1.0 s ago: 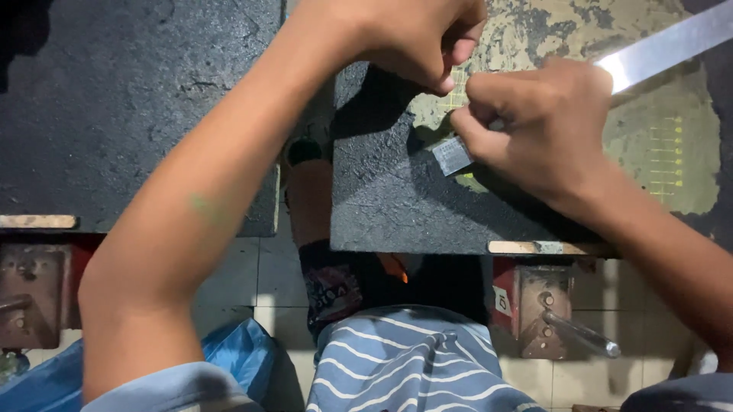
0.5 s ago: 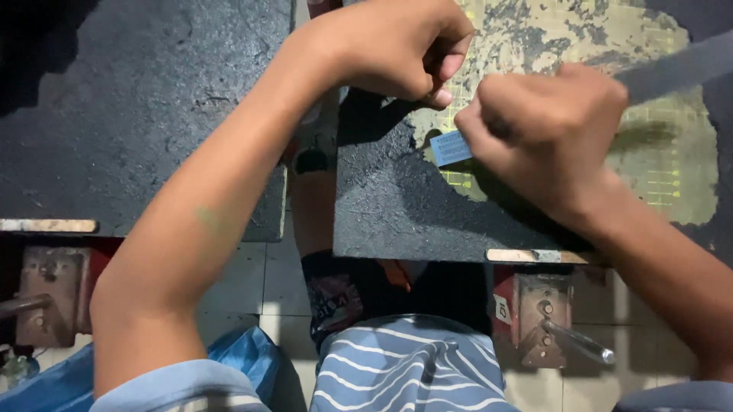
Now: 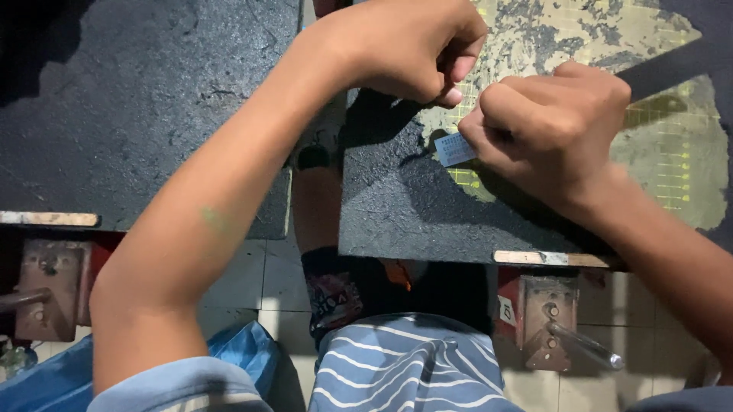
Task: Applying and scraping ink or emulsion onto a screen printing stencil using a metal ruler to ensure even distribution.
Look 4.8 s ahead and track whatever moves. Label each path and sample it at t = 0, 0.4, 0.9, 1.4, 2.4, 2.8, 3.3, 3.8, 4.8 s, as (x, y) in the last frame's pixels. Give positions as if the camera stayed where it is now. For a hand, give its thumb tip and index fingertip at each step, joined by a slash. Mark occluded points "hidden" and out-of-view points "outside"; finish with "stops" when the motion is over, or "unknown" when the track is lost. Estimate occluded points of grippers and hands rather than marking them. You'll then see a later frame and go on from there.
long metal ruler: (621, 86) (616, 79) (618, 82) (631, 93) (671, 56) (695, 45) (623, 111) (615, 87) (597, 167)
left hand: (446, 94)/(444, 80) (446, 95)/(445, 83) (444, 93)/(446, 80) (436, 87)/(446, 85) (442, 88)/(461, 106) (444, 100)/(458, 112) (412, 137)/(417, 121) (416, 151)/(415, 139) (397, 128)/(397, 143)
right hand: (476, 93)/(520, 140) (475, 98)/(522, 139) (474, 108)/(525, 151) (509, 101)/(546, 141) (569, 26)/(611, 83) (588, 15)/(608, 42) (467, 156)/(475, 128) (494, 109)/(511, 73) (472, 159)/(471, 133)

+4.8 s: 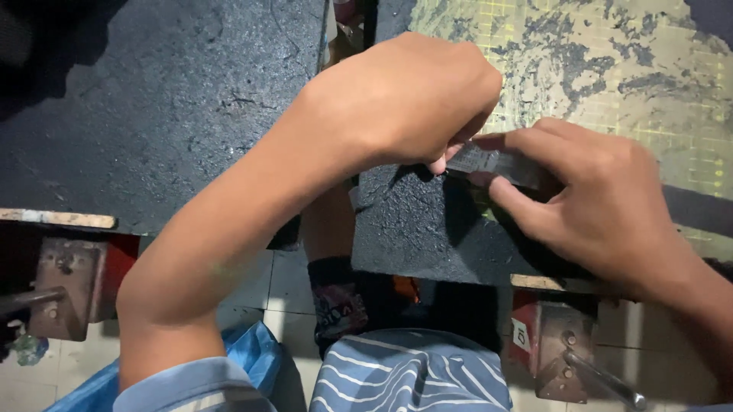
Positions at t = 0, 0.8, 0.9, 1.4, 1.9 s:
long metal ruler: (630, 196) (668, 133) (662, 149) (651, 188) (648, 183)
left hand: (419, 143)/(418, 159) (427, 142)/(434, 174) (430, 142)/(434, 171) (429, 142)/(431, 156) (425, 141)/(424, 155)
right hand: (495, 178)/(495, 152) (533, 125)/(545, 84) (521, 140)/(527, 98) (489, 153)/(503, 134) (500, 178)/(495, 149)

